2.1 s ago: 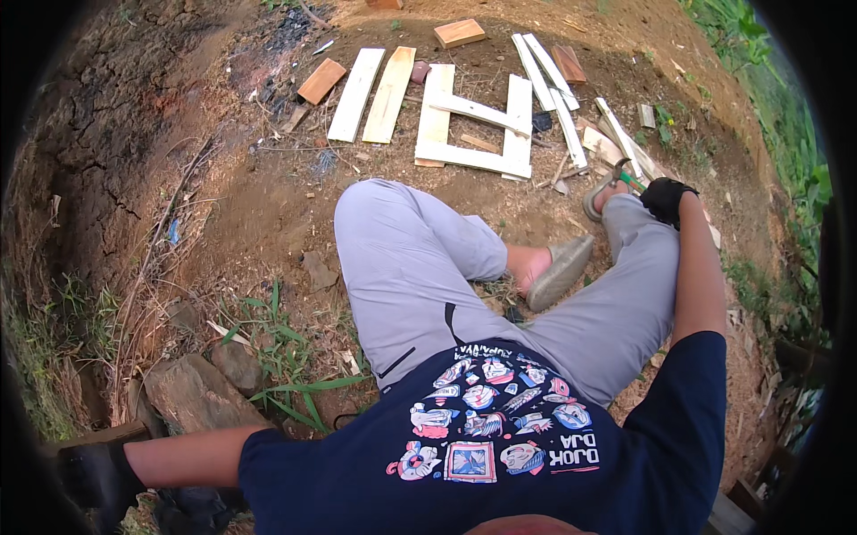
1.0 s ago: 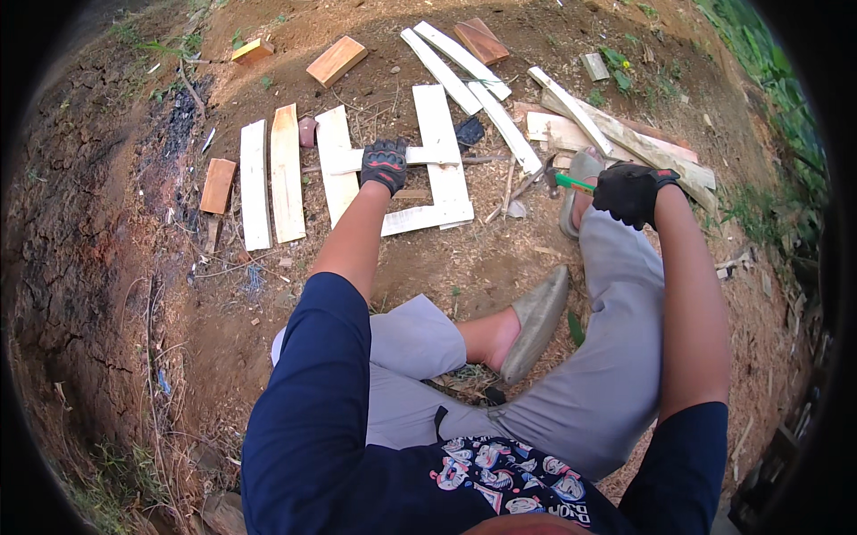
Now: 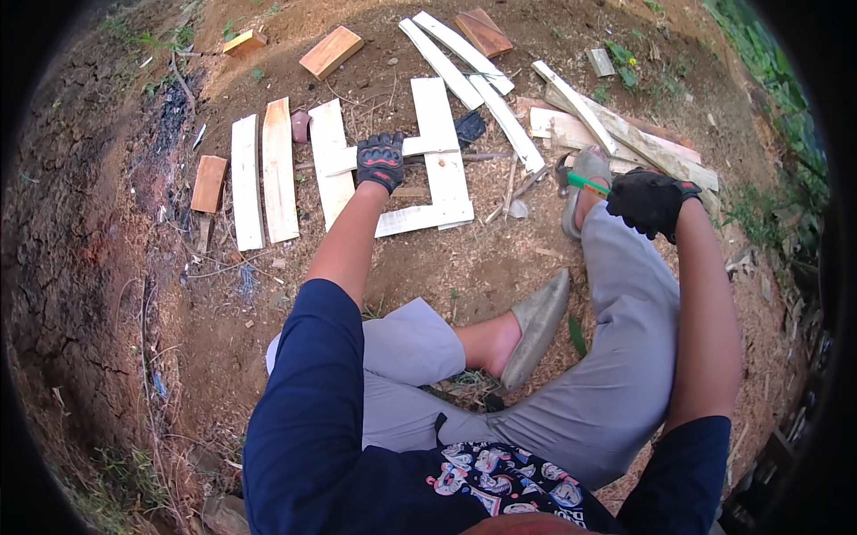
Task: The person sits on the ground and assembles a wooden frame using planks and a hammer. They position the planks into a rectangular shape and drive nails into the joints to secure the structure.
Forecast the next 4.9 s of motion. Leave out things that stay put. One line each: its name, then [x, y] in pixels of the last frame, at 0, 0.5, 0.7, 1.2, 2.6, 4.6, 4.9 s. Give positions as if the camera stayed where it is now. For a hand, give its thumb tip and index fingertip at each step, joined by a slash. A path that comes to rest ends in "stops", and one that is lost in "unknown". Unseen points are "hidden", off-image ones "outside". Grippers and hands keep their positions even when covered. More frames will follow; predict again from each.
green-handled claw hammer: [583, 182] [581, 180] [581, 176] [598, 180] [571, 184] [564, 182] [581, 188]
short pale plank with a knot: [392, 150] [390, 152] [389, 149] [389, 149] [389, 149] [408, 182] [414, 180]
U-shaped wooden plank frame: [408, 219] [408, 219] [408, 219] [408, 219] [405, 222] [412, 258] [412, 258]
left hand: [396, 153]/[397, 136] [430, 152]/[411, 129] [541, 267]/[522, 264] [537, 298]/[521, 286] [404, 236]/[395, 208] [394, 198]/[395, 168] [394, 199]/[399, 172]
right hand: [614, 208]/[621, 219] [615, 205]/[628, 220] [618, 211]/[628, 217] [643, 220]/[637, 213] [606, 205]/[617, 217] [600, 206]/[610, 213] [612, 211]/[621, 217]

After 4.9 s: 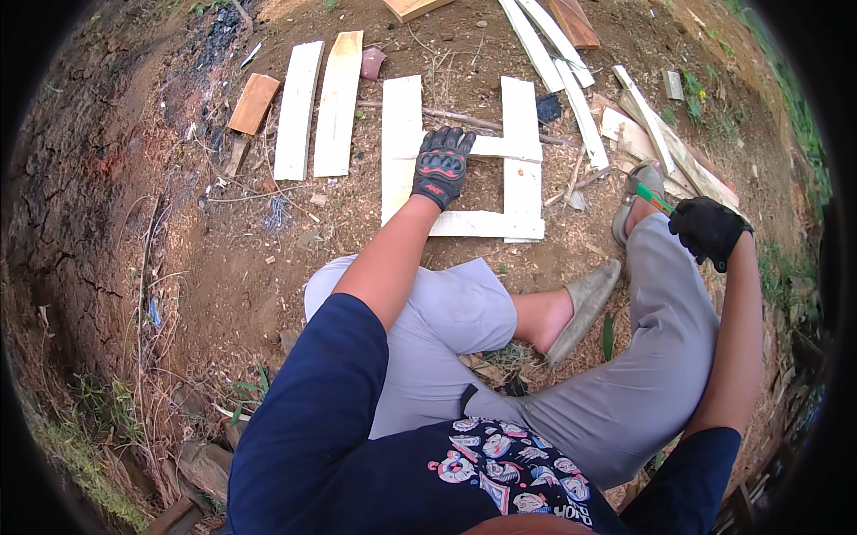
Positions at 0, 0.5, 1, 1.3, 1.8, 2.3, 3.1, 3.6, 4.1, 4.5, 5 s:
green-handled claw hammer: [651, 197] [638, 184] [655, 194] [647, 191] stops
left hand: [458, 158]/[469, 133] [446, 161]/[461, 139] [454, 165]/[465, 143] [452, 166]/[460, 143] [466, 168]/[465, 142] [460, 165]/[459, 142] [461, 168]/[462, 140] [466, 167]/[461, 141] [475, 145]/[453, 115] [452, 137]/[431, 118] [466, 169]/[460, 139]

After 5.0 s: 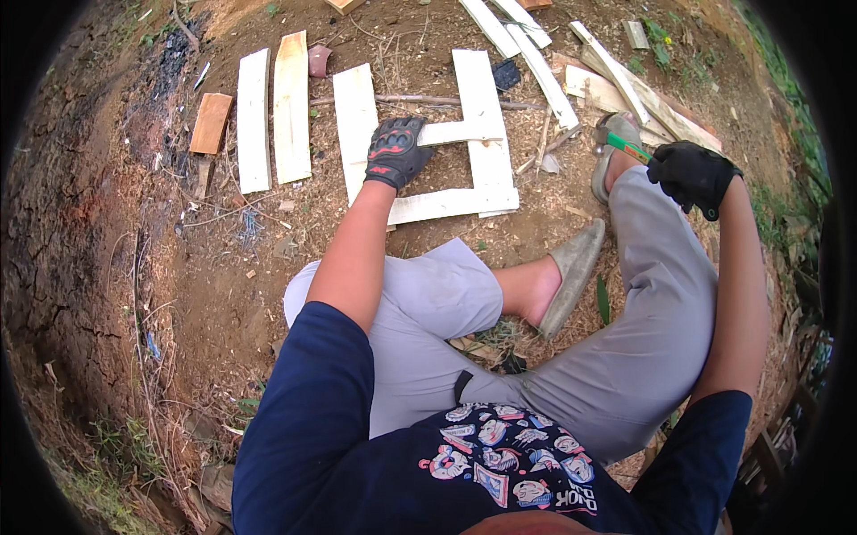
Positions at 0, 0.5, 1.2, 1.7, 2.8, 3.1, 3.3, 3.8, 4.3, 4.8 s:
green-handled claw hammer: [625, 146] [628, 143] [632, 147] [632, 142] [673, 165] [663, 146] [652, 149] [669, 157] [627, 144] [523, 175]
left hand: [433, 148]/[423, 119] [432, 145]/[426, 120] [436, 143]/[429, 120] [437, 141]/[429, 118] [255, 212]/[252, 217] [251, 212]/[247, 214] [254, 213]/[247, 215] [258, 205]/[249, 208] [254, 201]/[241, 205] [361, 167]/[327, 144]
right hand: [660, 173]/[661, 184] [659, 175]/[665, 184] [662, 176]/[667, 183] [662, 168]/[668, 177] [696, 194]/[701, 204] [688, 182]/[691, 191] [684, 189]/[689, 194] [693, 193]/[697, 202] [649, 172]/[656, 180] [559, 174]/[561, 171]

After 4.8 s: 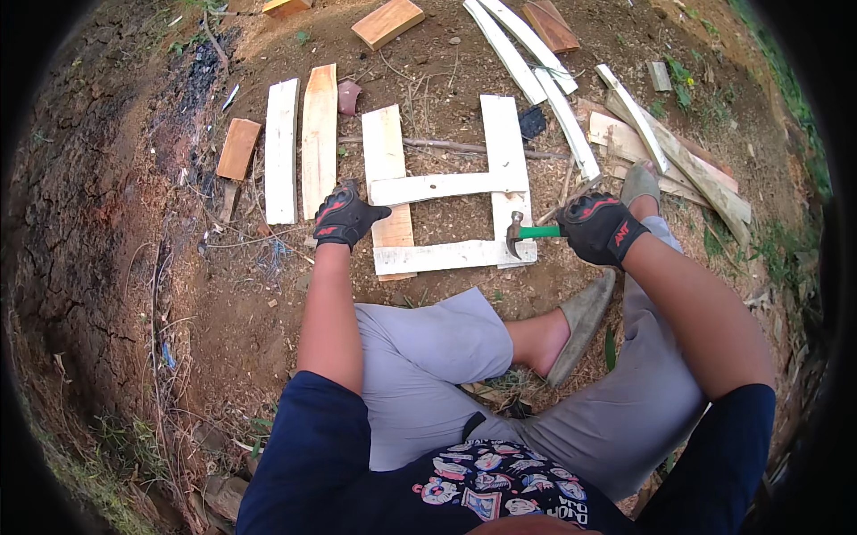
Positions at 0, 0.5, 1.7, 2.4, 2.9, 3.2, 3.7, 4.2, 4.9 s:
green-handled claw hammer: [540, 231] [535, 220] [544, 214] [559, 214] [578, 224] [570, 220] [573, 217] [559, 216] [548, 223]
left hand: [384, 212]/[352, 186] [389, 210]/[369, 181] [384, 209]/[374, 179] [302, 219]/[294, 202] [279, 242]/[271, 246] [273, 247]/[270, 251] [294, 242]/[289, 238] [366, 200]/[365, 199] [365, 186]/[368, 183]
right hand: [574, 232]/[576, 228] [563, 214]/[565, 211] [571, 212]/[573, 207] [589, 212]/[591, 205] [607, 225]/[609, 217] [602, 224]/[603, 215] [601, 224]/[603, 214] [590, 223]/[591, 214] [580, 231]/[583, 219]

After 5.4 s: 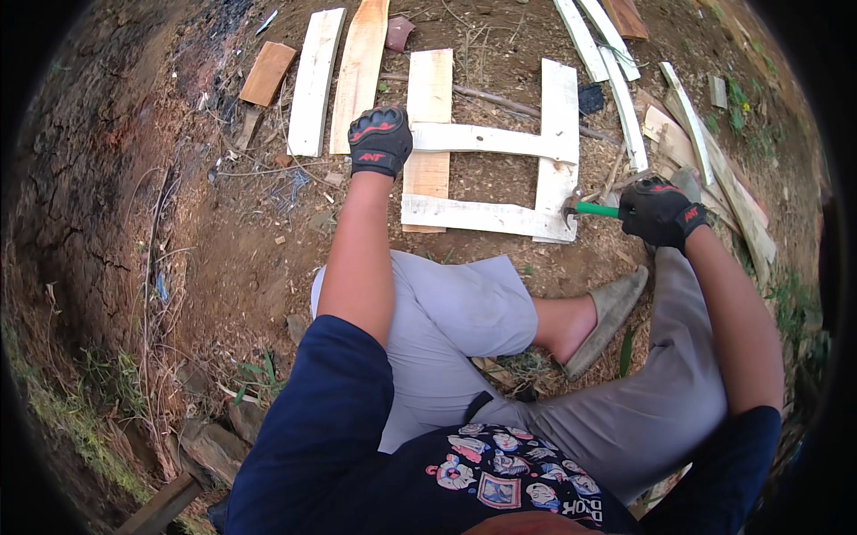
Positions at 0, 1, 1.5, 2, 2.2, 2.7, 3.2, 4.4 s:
green-handled claw hammer: [596, 210] [599, 212] [600, 212] [602, 214] [598, 211] [474, 94] [455, 129] [443, 132]
left hand: [396, 122]/[396, 121] [413, 125]/[408, 119] [416, 125]/[409, 119] [419, 124]/[412, 117] [420, 129]/[414, 121] [436, 130]/[429, 120] stops
right hand: [628, 226]/[630, 216] [630, 228]/[633, 220] [630, 230]/[633, 220] [631, 233]/[634, 220] [626, 233]/[632, 219] [507, 131]/[519, 132] [475, 165]/[488, 170] [467, 168]/[478, 171]

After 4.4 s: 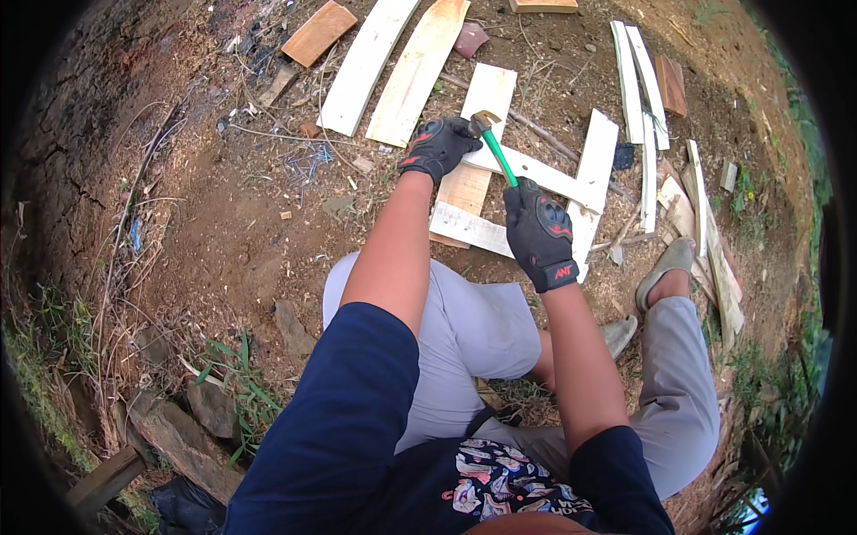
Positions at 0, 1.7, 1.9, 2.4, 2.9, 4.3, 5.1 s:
green-handled claw hammer: [497, 151] [510, 146] [506, 154] [517, 154] [506, 159] [543, 151] [492, 151]
left hand: [478, 148]/[472, 136] [478, 158]/[441, 157] [478, 157]/[441, 160] [475, 155]/[440, 161] [476, 157]/[442, 160] [556, 220]/[555, 175] [519, 184]/[541, 167]
right hand: [512, 194]/[518, 199] [511, 206]/[516, 192] [512, 206]/[515, 194] [514, 207]/[519, 196] [512, 208]/[520, 197] [552, 202]/[556, 192] [512, 202]/[532, 172]

